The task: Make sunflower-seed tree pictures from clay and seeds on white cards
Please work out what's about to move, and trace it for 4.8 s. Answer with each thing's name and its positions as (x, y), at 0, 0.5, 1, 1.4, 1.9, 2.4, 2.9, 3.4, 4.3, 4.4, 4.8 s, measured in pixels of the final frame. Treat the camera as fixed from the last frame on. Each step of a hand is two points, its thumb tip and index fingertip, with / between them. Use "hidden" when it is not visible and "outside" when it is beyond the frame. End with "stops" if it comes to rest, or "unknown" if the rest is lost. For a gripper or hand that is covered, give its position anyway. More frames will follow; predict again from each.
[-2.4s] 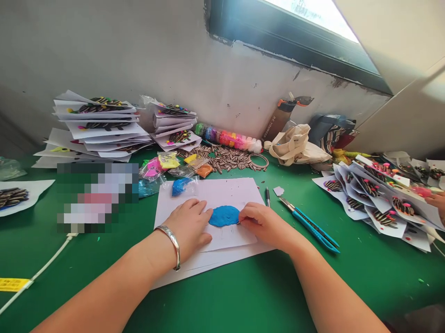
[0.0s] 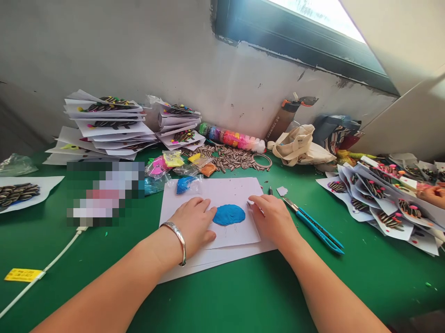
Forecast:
right hand: (257, 207)/(248, 205) (254, 227)/(238, 222) (252, 225)/(239, 227) (251, 223)/(237, 219) (232, 236)/(228, 215) (229, 247)/(224, 223) (225, 250)/(219, 224) (216, 246)/(213, 214) (220, 228)/(220, 207) (220, 227)/(220, 207) (227, 225)/(227, 204)

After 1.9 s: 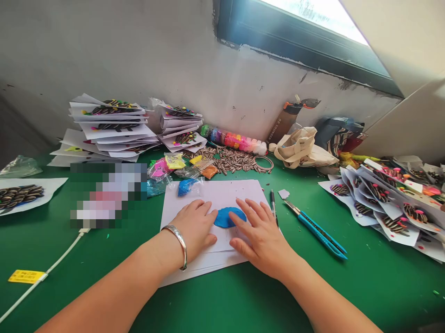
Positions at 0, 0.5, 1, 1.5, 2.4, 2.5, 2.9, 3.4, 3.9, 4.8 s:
right hand: (233, 240)/(230, 217) (231, 251)/(226, 226) (226, 254)/(220, 226) (217, 250)/(215, 216) (221, 231)/(221, 209) (222, 230)/(222, 210) (228, 228)/(229, 207) (229, 231)/(227, 211) (237, 236)/(230, 213) (236, 252)/(226, 228)

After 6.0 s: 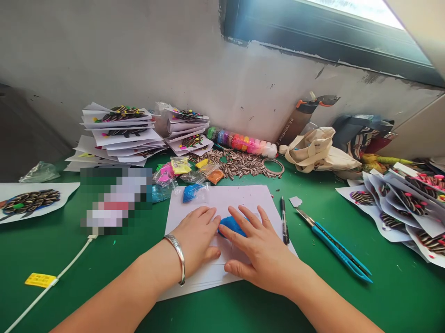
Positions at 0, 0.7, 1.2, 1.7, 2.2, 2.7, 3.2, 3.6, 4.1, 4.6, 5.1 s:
right hand: (227, 267)/(220, 231) (223, 257)/(220, 225) (224, 252)/(223, 222) (224, 250)/(222, 223) (226, 247)/(224, 220) (229, 243)/(227, 217) (228, 241)/(226, 215) (229, 237)/(228, 213) (229, 237)/(227, 218) (236, 232)/(234, 214) (244, 231)/(240, 211)

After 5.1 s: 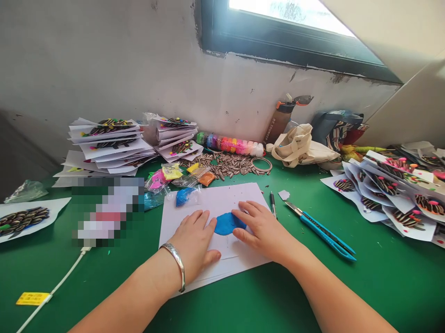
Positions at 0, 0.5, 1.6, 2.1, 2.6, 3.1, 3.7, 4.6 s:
right hand: (236, 228)/(232, 210) (238, 227)/(233, 209) (237, 252)/(227, 228) (233, 257)/(223, 233) (233, 257)/(224, 237) (238, 249)/(229, 230) (234, 247)/(228, 222) (240, 244)/(236, 224)

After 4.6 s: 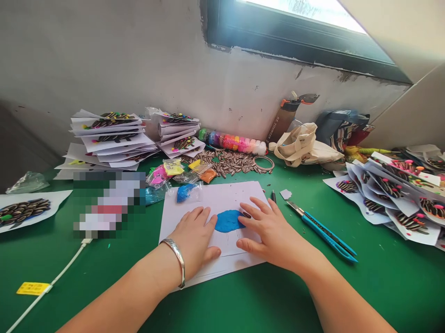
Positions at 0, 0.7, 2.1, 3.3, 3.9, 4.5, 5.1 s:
right hand: (240, 241)/(237, 221) (242, 243)/(238, 231) (224, 236)/(226, 217) (229, 231)/(227, 212) (233, 229)/(232, 204) (237, 236)/(231, 214) (238, 255)/(227, 226)

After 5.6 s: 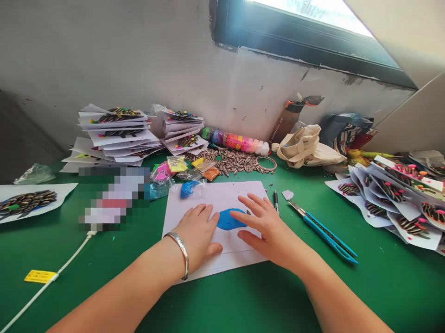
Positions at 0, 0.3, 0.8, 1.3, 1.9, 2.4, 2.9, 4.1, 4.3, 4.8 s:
right hand: (241, 234)/(229, 219) (231, 227)/(228, 201) (226, 226)/(226, 201) (221, 228)/(221, 203) (221, 225)/(223, 200) (230, 222)/(230, 198) (233, 220)/(233, 196) (236, 212)/(238, 193) (235, 214)/(237, 195) (229, 214)/(235, 193)

